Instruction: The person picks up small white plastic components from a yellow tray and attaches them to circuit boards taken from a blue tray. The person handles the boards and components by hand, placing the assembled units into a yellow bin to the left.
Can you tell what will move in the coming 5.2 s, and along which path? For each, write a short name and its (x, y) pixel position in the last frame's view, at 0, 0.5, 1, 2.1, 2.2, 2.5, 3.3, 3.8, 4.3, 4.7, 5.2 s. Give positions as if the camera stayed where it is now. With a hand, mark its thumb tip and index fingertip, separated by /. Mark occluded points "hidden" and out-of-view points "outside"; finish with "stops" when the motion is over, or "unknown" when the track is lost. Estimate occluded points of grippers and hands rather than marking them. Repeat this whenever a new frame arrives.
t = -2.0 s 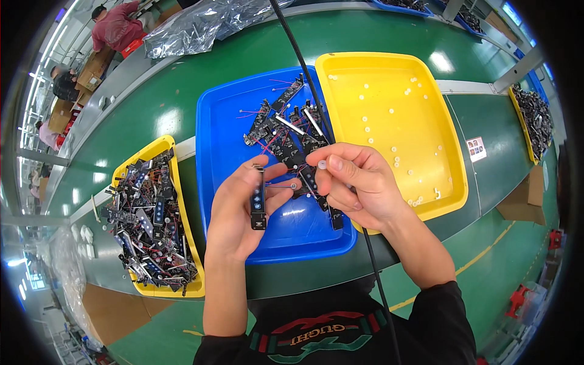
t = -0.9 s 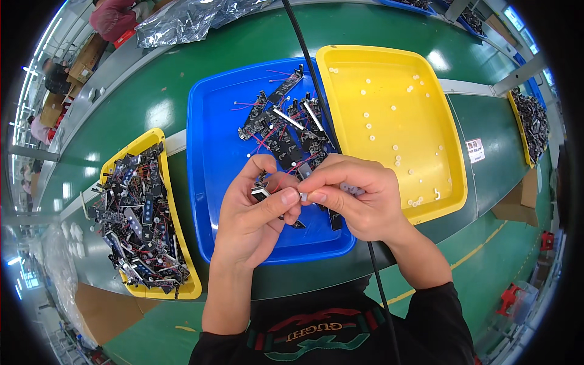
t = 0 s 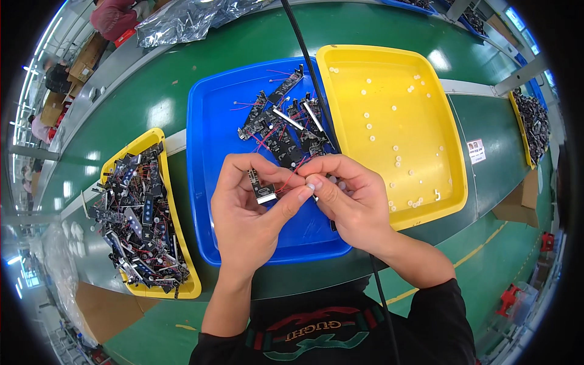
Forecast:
black circuit board with wires: (262, 187) (142, 192) (91, 195) hidden hidden hidden hidden hidden hidden hidden hidden
black circuit board with wires: (308, 177) (308, 177) (308, 177) (308, 177) (308, 177) (308, 177) (308, 177) (330, 227) (276, 240) (276, 234) (276, 227)
small white plastic cap: hidden (367, 133) (378, 121) (390, 116) (390, 115) (398, 109) (410, 120) (359, 160) (319, 195) (305, 195) hidden
handful of white plastic caps: (339, 183) hidden hidden (414, 156) (415, 155) (419, 150) (427, 159) (397, 169) (364, 179) (349, 186) (349, 192)
left hand: (305, 189)/(274, 167) (149, 216)/(115, 191) (100, 188)/(95, 183) (316, 172)/(315, 160) (316, 172)/(315, 161) (310, 169)/(313, 160) (294, 205)/(299, 190) (297, 210)/(295, 199) (292, 198)/(300, 192) (296, 204)/(289, 193) (298, 195)/(288, 174)
right hand: (312, 181)/(300, 174) (378, 121)/(353, 132) (389, 113)/(369, 120) unknown

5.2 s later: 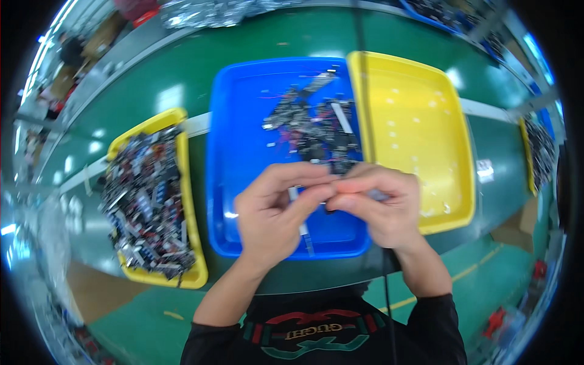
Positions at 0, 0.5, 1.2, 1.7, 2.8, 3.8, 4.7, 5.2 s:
black circuit board with wires: (301, 222) (82, 213) (92, 176) hidden hidden hidden hidden hidden
black circuit board with wires: (327, 184) (327, 184) (327, 184) (327, 184) (302, 192) (309, 208) (92, 194) hidden
small white plastic cap: hidden hidden hidden hidden (362, 174) (335, 184) (81, 160) hidden
handful of white plastic caps: (376, 194) (377, 189) (379, 182) (391, 176) hidden (374, 186) hidden hidden
left hand: (327, 192)/(320, 170) (94, 181)/(89, 172) (96, 166)/(87, 156) (317, 167)/(304, 159) (291, 157)/(297, 142) (324, 190)/(317, 179) (83, 168)/(78, 163) (123, 178)/(115, 165)
right hand: (338, 202)/(336, 187) (379, 161)/(356, 131) (380, 143)/(371, 161) (393, 140)/(380, 155) (369, 175)/(361, 168) (342, 189)/(342, 178) (383, 137)/(387, 166) (368, 158)/(342, 137)

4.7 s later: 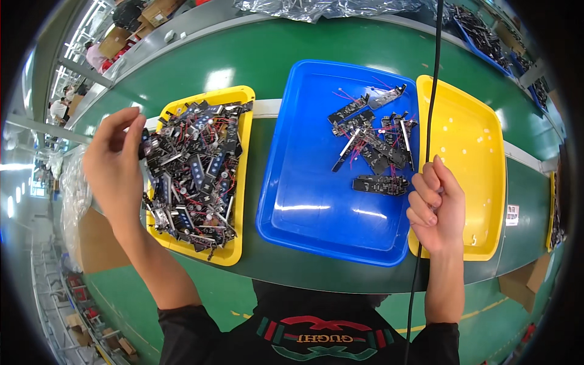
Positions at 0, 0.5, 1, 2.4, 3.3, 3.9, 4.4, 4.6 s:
black circuit board with wires: (347, 150) (347, 150) (349, 142) (351, 215) (355, 211) (353, 210) (363, 213) (360, 216)
small white plastic cap: hidden hidden hidden (395, 205) (390, 195) (388, 194) (386, 190) (378, 189)
handful of white plastic caps: hidden hidden (428, 202) (429, 197) (419, 195) (424, 207) hidden hidden
left hand: (141, 119)/(136, 112) (191, 137)/(185, 123) (341, 152)/(344, 120) (375, 205)/(375, 201) (382, 205)/(379, 194) (381, 198)/(378, 189) (384, 191)/(381, 185) (371, 191)/(369, 182)
right hand: (439, 160)/(439, 186) (424, 176)/(406, 151) (433, 175)/(405, 168) (400, 195)/(399, 183) (397, 196)/(395, 190) (392, 208)/(393, 192) (394, 210)/(392, 188) (409, 198)/(398, 186)

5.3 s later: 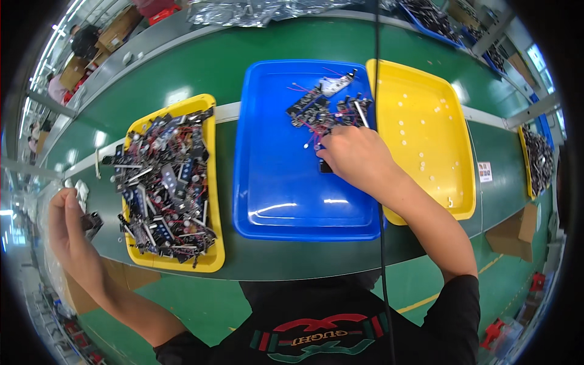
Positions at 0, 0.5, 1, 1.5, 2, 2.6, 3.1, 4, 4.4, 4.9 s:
black circuit board with wires: (91, 224) (145, 240) hidden hidden hidden hidden hidden hidden hidden hidden
small white plastic cap: (199, 211) (141, 230) hidden hidden hidden hidden hidden hidden hidden hidden
left hand: (70, 199)/(77, 194) (139, 231)/(137, 227) (164, 235)/(149, 221) (307, 166)/(310, 157) (322, 156)/(322, 151) (313, 161)/(322, 144) (307, 164)/(315, 149) (310, 162)/(312, 154) (313, 155)/(313, 146) (291, 177)/(285, 168)
right hand: (329, 154)/(334, 152) (321, 144)/(327, 140) (407, 107)/(398, 118) (414, 156)/(414, 158) (413, 179)/(409, 166) (378, 173)/(373, 167) (371, 162)/(374, 158) (366, 160)/(366, 156) (364, 158)/(364, 156) (366, 167)/(369, 161)

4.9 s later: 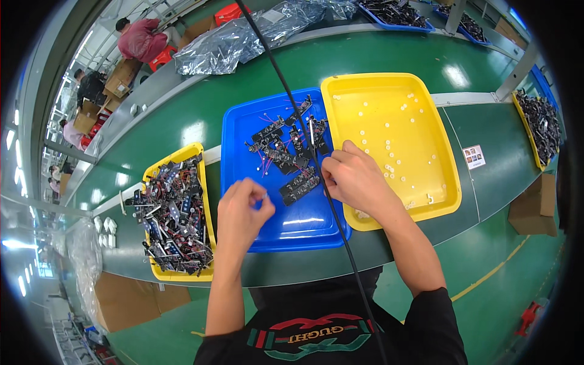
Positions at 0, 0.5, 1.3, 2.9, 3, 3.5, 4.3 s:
black circuit board with wires: (300, 185) (300, 185) (277, 198) (268, 214) (268, 212) (255, 209) (270, 224)
small white plastic cap: hidden hidden (302, 195) (294, 204) (301, 192) (286, 213) (298, 211)
left hand: (267, 200)/(261, 193) (279, 216)/(276, 198) (269, 199)/(272, 170) (281, 219)/(279, 188) (281, 222)/(279, 194) (272, 208)/(263, 189) (284, 221)/(280, 208)
right hand: (334, 181)/(334, 175) (315, 229)/(315, 224) (307, 202)/(301, 191) (297, 210)/(290, 198) (302, 202)/(296, 189) (290, 221)/(281, 208) (292, 218)/(287, 204)

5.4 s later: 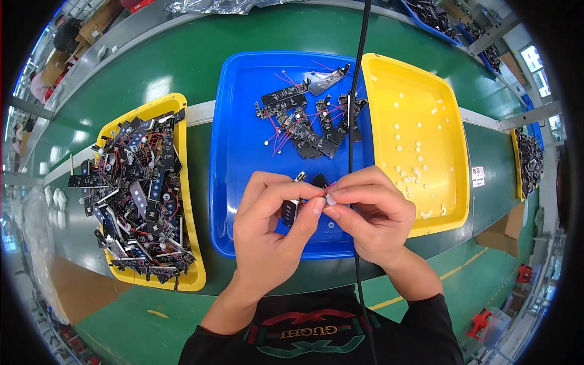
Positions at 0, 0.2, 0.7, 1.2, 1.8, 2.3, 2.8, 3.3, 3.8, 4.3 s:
black circuit board with wires: (291, 208) (293, 212) (288, 193) (293, 212) (259, 261) (91, 255) (108, 228) hidden hidden hidden
left hand: (319, 207)/(317, 190) (322, 210)/(320, 196) (314, 207)/(317, 194) (312, 221)/(300, 183) (274, 262)/(260, 240) (84, 253)/(75, 248) (101, 227)/(101, 222) (164, 278)/(160, 271) (257, 308)/(253, 303) (259, 315)/(255, 308)
right hand: (328, 211)/(334, 199) (329, 214)/(337, 201) (332, 209)/(328, 195) (337, 222)/(339, 210) (309, 247)/(304, 240) (296, 238)/(264, 225) (305, 234)/(281, 229) (317, 235)/(297, 232) stops

